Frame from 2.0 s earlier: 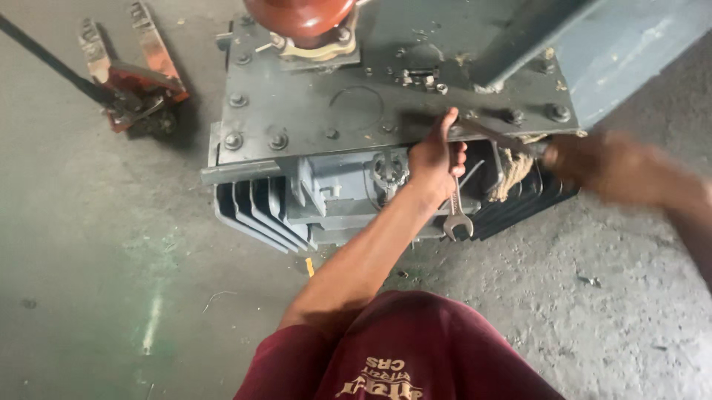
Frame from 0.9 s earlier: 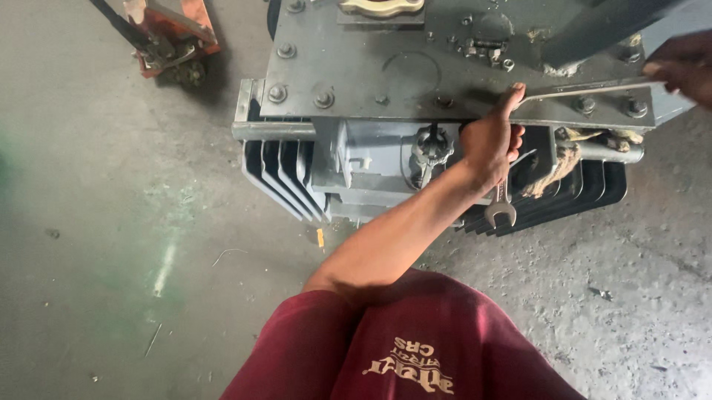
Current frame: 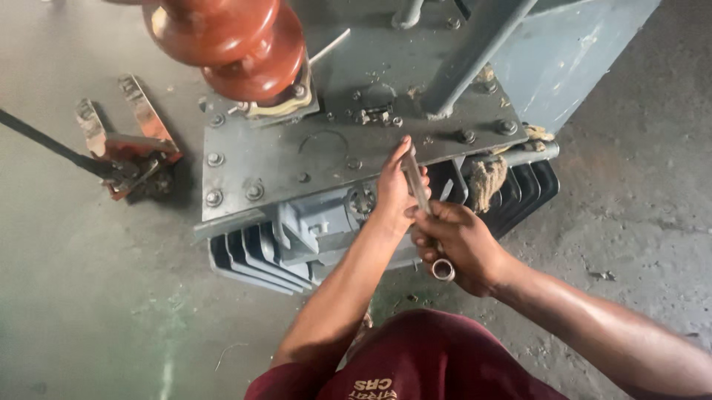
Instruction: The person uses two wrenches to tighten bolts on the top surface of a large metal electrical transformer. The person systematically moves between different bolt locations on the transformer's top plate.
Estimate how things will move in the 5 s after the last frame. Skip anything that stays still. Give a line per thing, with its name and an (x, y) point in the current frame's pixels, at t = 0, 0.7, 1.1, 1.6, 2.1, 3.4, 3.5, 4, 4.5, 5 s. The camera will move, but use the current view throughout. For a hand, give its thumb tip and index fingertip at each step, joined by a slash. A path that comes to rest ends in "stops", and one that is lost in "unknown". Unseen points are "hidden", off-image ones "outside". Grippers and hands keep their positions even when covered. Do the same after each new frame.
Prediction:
open-ended steel wrench: (413, 200) (414, 198) (419, 210) (419, 210) hidden (416, 216) (417, 214) (415, 214) (419, 214) (427, 212)
long steel ring spanner: (424, 208) (419, 209) (470, 188) (480, 132) (424, 217) (483, 156) (472, 174) (459, 209) (483, 149) (500, 127)
right hand: (421, 216)/(412, 221) (434, 230)/(417, 221) (483, 196)/(470, 201) (495, 134)/(485, 140) (419, 225)/(415, 232) (495, 159)/(471, 170) (472, 186)/(450, 183) (452, 183)/(432, 204) (479, 149)/(459, 152) (505, 121)/(503, 131)

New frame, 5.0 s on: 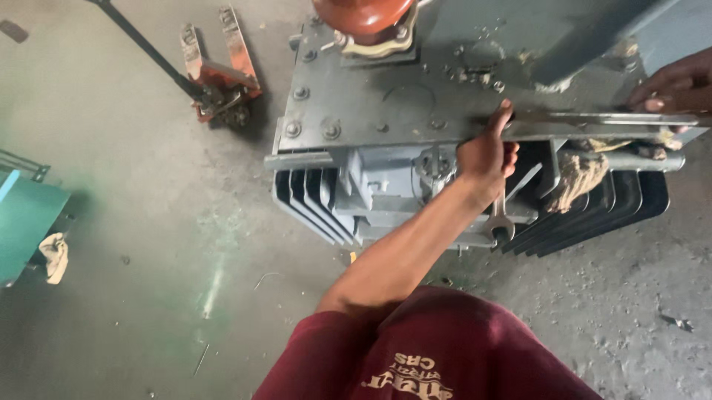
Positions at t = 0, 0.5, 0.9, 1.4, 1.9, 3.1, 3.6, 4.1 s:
long steel ring spanner: (617, 119) (606, 108) (563, 168) (449, 164) (579, 136) (559, 171) (457, 176) (566, 156)
left hand: (509, 106)/(511, 126) (508, 101)/(510, 123) (474, 111)/(502, 132) (465, 117)/(503, 143) (493, 104)/(507, 127) (495, 103)/(501, 130) (472, 108)/(496, 126) (493, 101)/(500, 130)
right hand: (627, 113)/(620, 124) (601, 130)/(627, 119) (571, 177)/(550, 179) (434, 160)/(437, 166) (581, 129)/(577, 144) (562, 188)/(553, 205) (460, 173)/(443, 185) (581, 147)/(557, 154)

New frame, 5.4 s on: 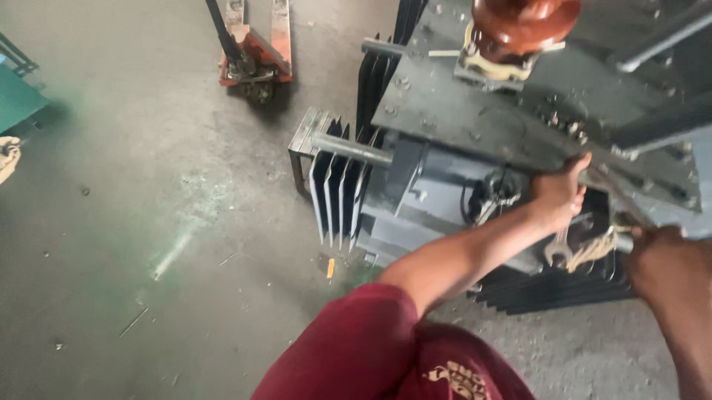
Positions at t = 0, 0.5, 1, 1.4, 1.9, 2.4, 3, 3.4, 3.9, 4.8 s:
open-ended steel wrench: (564, 226) (567, 242) (551, 234) (537, 227) (534, 226) (538, 228) (563, 225) (551, 239) (541, 236) (538, 220)
long steel ring spanner: (640, 217) (635, 229) (527, 227) (604, 218) (626, 186) (646, 200) (642, 216) (635, 236) (668, 178) (644, 175)
left hand: (592, 152)/(587, 172) (576, 162)/(584, 178) (546, 170)/(556, 190) (557, 159)/(561, 179) (559, 162)/(557, 180) (566, 158)/(569, 173) (594, 145)/(580, 181) (585, 167)/(581, 184) (569, 165)/(565, 183) (575, 150)/(568, 164)
right hand: (637, 229)/(664, 242) (644, 237)/(647, 256) (524, 230)/(517, 228) (602, 216)/(588, 226) (629, 190)/(638, 202) (629, 193)/(648, 211) (629, 189)/(642, 224) (617, 217)/(633, 249) (648, 158)/(660, 176) (620, 168)/(644, 175)

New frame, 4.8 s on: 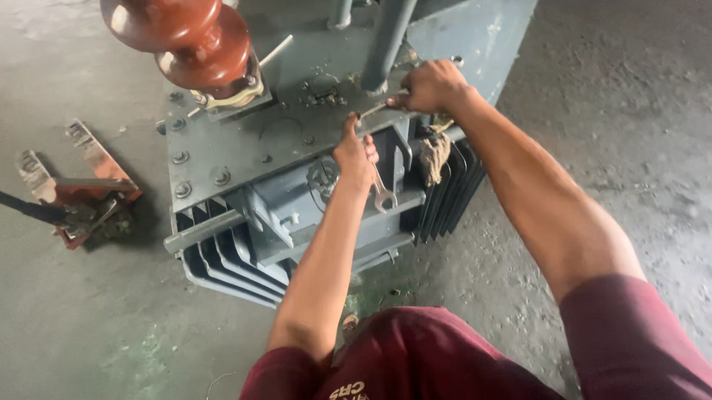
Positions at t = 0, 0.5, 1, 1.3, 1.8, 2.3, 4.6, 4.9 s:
open-ended steel wrench: (376, 176) (382, 176) (371, 202) (424, 198) (430, 159) (406, 145) hidden hidden
long steel ring spanner: (404, 96) (420, 124) (454, 98) (455, 101) (428, 76) (424, 137) hidden hidden
left hand: (352, 110)/(360, 122) (355, 110)/(366, 128) (361, 173)/(360, 154) (413, 162)/(419, 143) (400, 135)/(394, 129) (378, 143)/(394, 136) unknown
right hand: (385, 104)/(407, 94) (391, 120)/(425, 132) (450, 103)/(467, 108) (454, 102)/(463, 102) (422, 84)/(431, 79) (432, 161)/(422, 153) (362, 102)/(368, 104) (364, 129)/(364, 127)

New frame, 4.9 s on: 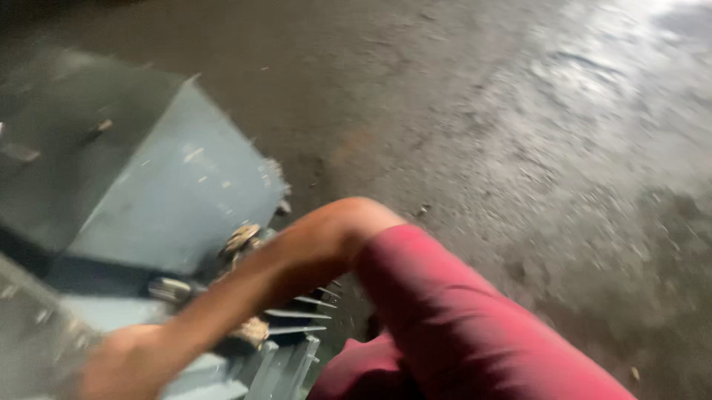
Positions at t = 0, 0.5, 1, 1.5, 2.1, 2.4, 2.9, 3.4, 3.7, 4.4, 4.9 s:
open-ended steel wrench: hidden outside outside outside (210, 372) (213, 364) (223, 353) (216, 340) (212, 341) stops
long steel ring spanner: hidden (78, 346) (129, 343) (96, 338) (177, 316) (163, 313) (175, 310) (106, 289) (199, 261) (98, 275) (81, 289)
left hand: outside/(109, 393) outside outside/(116, 399) outside (107, 387)/(135, 368) (106, 383)/(130, 362) (105, 370)/(131, 346) (111, 355)/(143, 333) (103, 359)/(135, 338) (103, 353)/(143, 330) (100, 361)/(125, 346)
right hand: outside/(112, 391) outside/(81, 392) (116, 389)/(130, 365) (92, 396)/(108, 366) (136, 357)/(159, 333) (138, 363)/(155, 341) (145, 329)/(158, 311) (109, 310)/(118, 291) (174, 272)/(181, 263) (83, 308)/(106, 295) (73, 307)/(80, 298)

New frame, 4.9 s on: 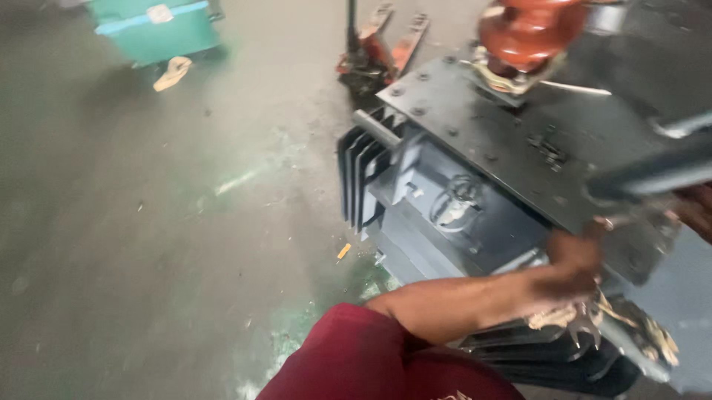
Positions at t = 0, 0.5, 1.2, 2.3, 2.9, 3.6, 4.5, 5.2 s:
open-ended steel wrench: (582, 302) (587, 294) (571, 301) (566, 311) (550, 301) (543, 288) (526, 280) (535, 280)
long steel ring spanner: (667, 207) (633, 312) (706, 263) (636, 317) (607, 299) (655, 232) (650, 240) (626, 298)
left hand: (606, 224)/(597, 234) (600, 220)/(590, 232) (597, 223)/(596, 242) (577, 243)/(589, 254) (551, 237)/(581, 273) (575, 213)/(579, 243) (567, 208)/(564, 233) (562, 228)/(565, 251)
right hand: (650, 200)/(650, 201) (616, 341)/(605, 323) outside (636, 321)/(607, 333) (609, 315)/(589, 312) (656, 226)/(652, 218) (652, 240)/(665, 244) (613, 307)/(617, 323)

